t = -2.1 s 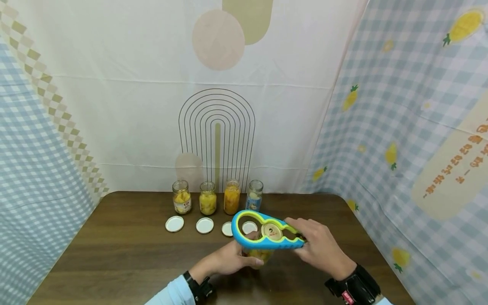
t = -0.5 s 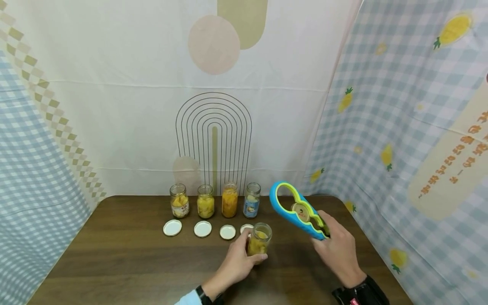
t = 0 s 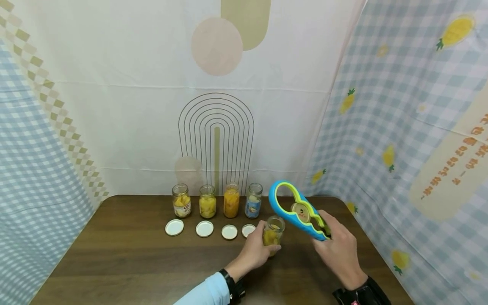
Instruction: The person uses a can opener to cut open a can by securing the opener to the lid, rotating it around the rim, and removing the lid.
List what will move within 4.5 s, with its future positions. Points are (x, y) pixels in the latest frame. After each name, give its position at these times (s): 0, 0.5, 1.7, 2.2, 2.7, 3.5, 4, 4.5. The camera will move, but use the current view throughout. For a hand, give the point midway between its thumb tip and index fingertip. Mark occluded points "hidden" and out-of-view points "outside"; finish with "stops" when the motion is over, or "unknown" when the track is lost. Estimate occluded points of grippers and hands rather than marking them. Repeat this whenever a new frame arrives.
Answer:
blue and green jar opener: (298, 209) (295, 209) (292, 214) (292, 214) (292, 215) (285, 219) (267, 221) (266, 227)
small glass jar of yellow fruit: (273, 232) (277, 220) hidden (275, 203) stops
gold jar lid with white inside: (300, 212) (298, 212) (294, 217) (295, 217) (295, 218) (288, 222) (270, 224) (271, 230)
left hand: (278, 237) (281, 222) unknown
right hand: (316, 222) (313, 221) (310, 226) (310, 225) (310, 227) (303, 229) (288, 229) (285, 234)

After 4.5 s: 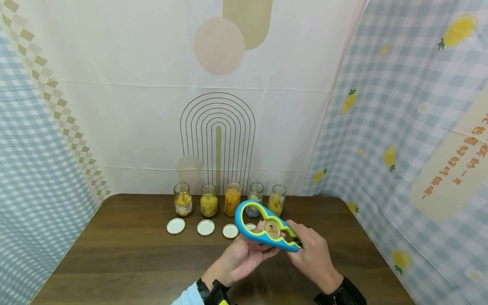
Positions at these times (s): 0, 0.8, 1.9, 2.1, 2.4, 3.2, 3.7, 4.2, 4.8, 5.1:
blue and green jar opener: (267, 226) (267, 225) (300, 217) (300, 217) (301, 216) (303, 218) (302, 218) (302, 217) (302, 215) (304, 213)
gold jar lid with white inside: (271, 229) (271, 228) (251, 258) (256, 259) (268, 262) (278, 263) (281, 245) (278, 233) stops
left hand: (271, 219) (271, 221) (258, 258) (264, 260) (272, 265) (279, 267) (282, 249) (280, 237) (281, 237) (281, 233)
right hand: (286, 232) (286, 230) (318, 228) (317, 228) (317, 228) (318, 229) (318, 229) (319, 229) (313, 228) (311, 227)

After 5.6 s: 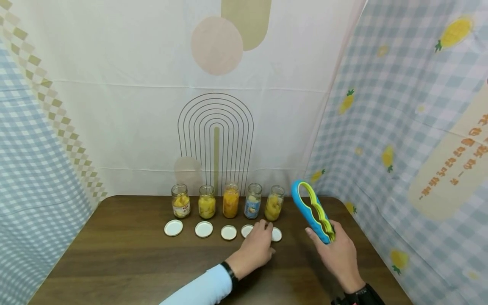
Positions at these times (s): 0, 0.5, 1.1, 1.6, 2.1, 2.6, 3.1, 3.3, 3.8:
blue and green jar opener: (313, 212) (319, 218) (316, 224) (309, 226) (303, 224) (301, 218) stops
left hand: (274, 237) (234, 256) (226, 260) stops
right hand: (318, 225) (325, 232) (325, 240) (319, 242) (312, 235) (310, 229) stops

